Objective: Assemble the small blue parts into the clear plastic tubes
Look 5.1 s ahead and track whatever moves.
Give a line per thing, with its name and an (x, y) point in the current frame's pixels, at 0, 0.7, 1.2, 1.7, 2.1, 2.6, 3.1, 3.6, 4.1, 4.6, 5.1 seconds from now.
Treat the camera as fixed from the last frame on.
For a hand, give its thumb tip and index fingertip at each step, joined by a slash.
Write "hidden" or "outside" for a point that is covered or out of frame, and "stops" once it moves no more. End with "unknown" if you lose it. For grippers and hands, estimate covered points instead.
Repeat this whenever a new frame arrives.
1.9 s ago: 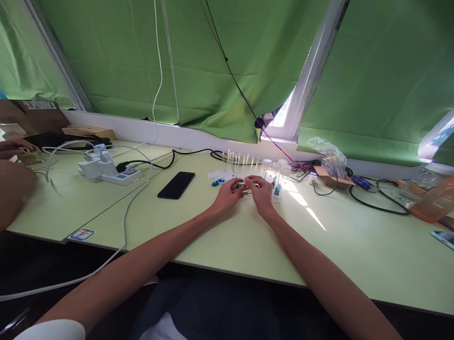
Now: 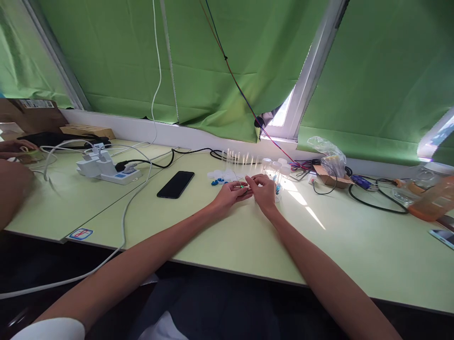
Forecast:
left hand: (250, 188)/(249, 186) (250, 186)/(246, 185) (249, 185)/(242, 185) (246, 185)/(242, 184) (244, 185)/(241, 182) (244, 184)/(240, 183) (246, 184)/(240, 184) stops

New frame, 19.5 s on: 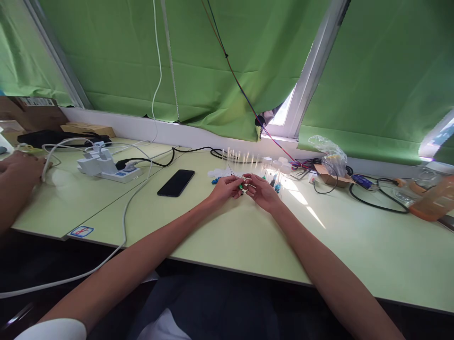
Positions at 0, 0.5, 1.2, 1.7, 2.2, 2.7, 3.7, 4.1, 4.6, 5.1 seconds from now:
right hand: (251, 174)/(246, 176) (250, 175)/(244, 177) (248, 176)/(244, 178) (248, 175)/(244, 180) (250, 175)/(249, 181) (244, 177)/(248, 186) (245, 178)/(254, 190) (245, 176)/(254, 190) (245, 177)/(251, 189) (244, 179)/(247, 187)

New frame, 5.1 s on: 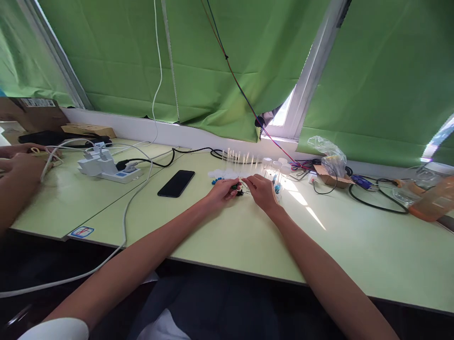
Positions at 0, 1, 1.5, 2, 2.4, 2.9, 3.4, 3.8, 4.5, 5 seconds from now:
left hand: (241, 178)/(239, 185) (242, 181)/(239, 186) (241, 180)/(239, 186) (239, 179)/(237, 184) (243, 180)/(240, 186) (240, 177)/(237, 183) stops
right hand: (244, 180)/(247, 187) (241, 185)/(241, 191) (243, 184)/(241, 188) (250, 188)/(248, 191) (250, 193)/(246, 193) (247, 195)/(246, 194) (244, 192)/(241, 188) (242, 194)/(238, 193) stops

